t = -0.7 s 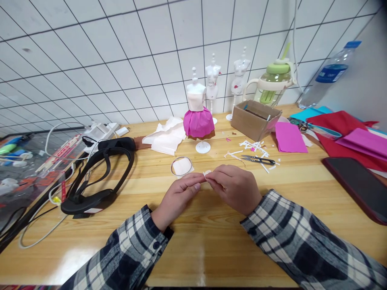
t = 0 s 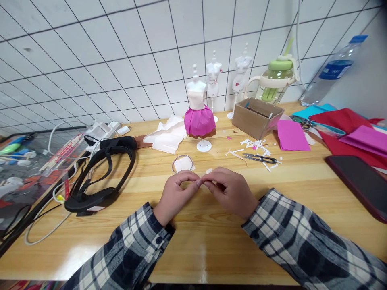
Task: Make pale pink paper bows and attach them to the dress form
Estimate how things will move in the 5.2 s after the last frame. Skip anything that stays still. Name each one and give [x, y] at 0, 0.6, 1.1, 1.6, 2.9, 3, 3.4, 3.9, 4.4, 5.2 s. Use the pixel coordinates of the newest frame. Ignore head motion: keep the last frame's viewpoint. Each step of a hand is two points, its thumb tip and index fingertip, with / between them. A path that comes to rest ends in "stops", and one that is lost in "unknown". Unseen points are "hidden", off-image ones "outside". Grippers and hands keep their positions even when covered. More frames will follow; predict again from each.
pale pink paper bow: [209, 173] [209, 173] [212, 174] [213, 174] [213, 174] [213, 174] [211, 177] [211, 177] [199, 183] [203, 181]
left hand: [201, 182]/[201, 184] [203, 182]/[206, 184] [204, 184]/[209, 185] [203, 183]/[208, 184] [200, 180]/[201, 171] [200, 180]/[202, 175] [200, 178]/[203, 177] [197, 174]/[199, 179] [192, 168]/[204, 193] [205, 183]/[201, 189]
right hand: [206, 183]/[200, 182] [206, 183]/[203, 182] [214, 169]/[219, 171] [234, 155]/[231, 142] [218, 165]/[214, 157] [218, 167]/[217, 146] [218, 176]/[217, 145] [219, 177]/[213, 151] [217, 183]/[200, 179] [209, 181]/[208, 181]

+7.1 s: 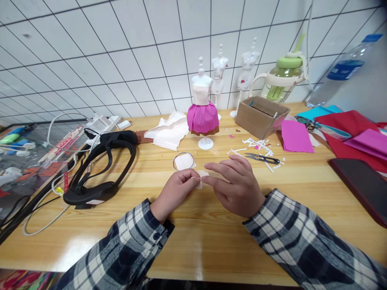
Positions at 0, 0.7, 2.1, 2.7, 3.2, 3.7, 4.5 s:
pale pink paper bow: [201, 178] [202, 184] [205, 176] [203, 176] [202, 175] [204, 179] [206, 185]
left hand: [201, 179]/[199, 185] [205, 182]/[202, 189] [203, 177]/[202, 178] [202, 176]/[201, 178] [203, 177]/[201, 178] [202, 180]/[204, 179] [199, 185]/[204, 186]
right hand: [214, 183]/[203, 180] [211, 182]/[205, 180] [209, 182]/[206, 175] [209, 177]/[209, 171] [210, 179]/[208, 178] [209, 184]/[209, 180] [211, 187]/[208, 185]

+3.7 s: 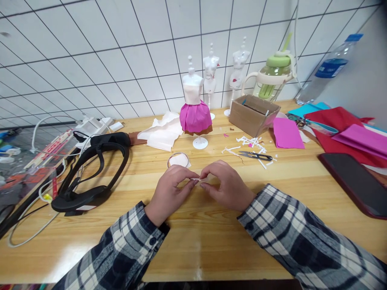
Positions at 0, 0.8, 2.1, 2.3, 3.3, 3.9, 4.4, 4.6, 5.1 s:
pale pink paper bow: [198, 180] [200, 185] [198, 183] [197, 179] [199, 176] [200, 184] [199, 174] [198, 173] [211, 158]
left hand: [196, 180]/[198, 179] [193, 185]/[198, 186] [195, 186]/[199, 183] [200, 187]/[200, 179] [202, 184]/[202, 181] [204, 188]/[202, 191] [194, 176]/[195, 182] [193, 174]/[195, 180] [191, 145]/[189, 137]
right hand: [204, 183]/[203, 180] [205, 187]/[202, 186] [204, 185]/[203, 184] [203, 181]/[204, 182] [205, 176]/[205, 178] [199, 183]/[202, 182] [198, 180]/[201, 175] [198, 177]/[202, 177] [212, 159]/[215, 159]

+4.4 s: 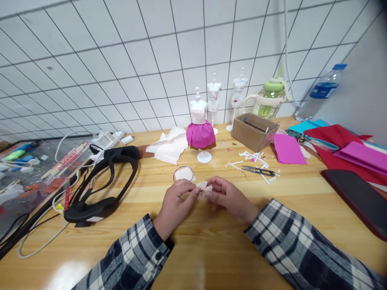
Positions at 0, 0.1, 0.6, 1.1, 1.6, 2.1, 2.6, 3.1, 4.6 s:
pale pink paper bow: [204, 188] [203, 187] [214, 173] [211, 174] [226, 149] [223, 132] [220, 131] [219, 133] [217, 130]
dress form with magenta skirt: [200, 129] [200, 129] [199, 129] [192, 129] [192, 143] [208, 152] [210, 154] stops
left hand: [199, 189]/[200, 195] [199, 188]/[200, 194] [196, 158]/[194, 150] [202, 149]/[199, 150] [197, 177]/[197, 189] [206, 185]/[204, 196] [206, 187]/[205, 197] [206, 185]/[205, 196] [202, 186]/[206, 192]
right hand: [204, 194]/[206, 189] [204, 191]/[206, 190] [216, 173]/[219, 173] [214, 173]/[216, 173] [230, 147]/[231, 147] [236, 123]/[237, 126] [234, 123]/[233, 127] [229, 127]/[228, 129] [231, 126]/[233, 128]

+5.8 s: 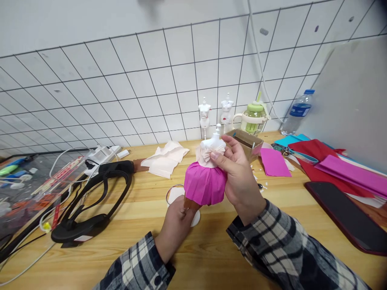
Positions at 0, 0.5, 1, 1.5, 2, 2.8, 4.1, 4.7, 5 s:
pale pink paper bow: [210, 153] [200, 135] stops
dress form with magenta skirt: [206, 174] [191, 163] [198, 150] [201, 148] stops
thin roll of double-sided tape: [175, 195] [175, 195] [175, 195] [175, 195] [171, 193] [169, 184] [181, 194] [171, 198] [182, 197]
small pale pink paper square: [176, 195] [176, 195] [176, 195] [176, 195] [176, 195] [183, 203] [194, 208] stops
left hand: [197, 203]/[200, 209] [195, 189]/[194, 199] [202, 170]/[200, 176] [204, 169]/[199, 166] [174, 181]/[173, 181] [165, 186]/[166, 187] [185, 202]/[187, 196] [185, 204]/[186, 201] [189, 208]/[191, 206]
right hand: [213, 154]/[223, 139] [223, 163]/[226, 156] [215, 175]/[212, 172] [217, 175]/[212, 174] [217, 180]/[210, 180] [200, 217]/[186, 203] [228, 180]/[229, 181] [244, 164]/[243, 163] [205, 195]/[201, 188]

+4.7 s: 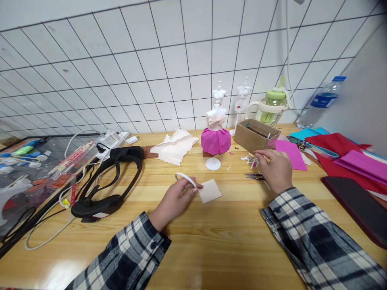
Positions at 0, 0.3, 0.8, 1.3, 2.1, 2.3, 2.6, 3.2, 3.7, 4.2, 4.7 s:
thin roll of double-sided tape: [186, 181] [198, 181] [201, 183] [197, 185] [199, 187] [198, 187] [201, 186] [202, 189] [204, 193] [209, 192] [210, 194]
left hand: [198, 189]/[198, 186] [201, 193]/[203, 192] [204, 198]/[207, 197] [204, 198]/[210, 197] [203, 201]/[213, 198] [204, 202]/[213, 199] [204, 202]/[211, 201] [206, 205]/[214, 201] [202, 197]/[203, 209] [199, 203]/[203, 210] [202, 209]/[207, 215]
right hand: [258, 154]/[256, 153] [219, 181]/[215, 174] [206, 195]/[205, 185] [207, 198]/[205, 188] [209, 199]/[201, 184] [208, 201]/[201, 185] [210, 200]/[202, 184] [207, 204]/[209, 201] [209, 199]/[201, 181] [220, 182]/[213, 184] [219, 181]/[212, 184]

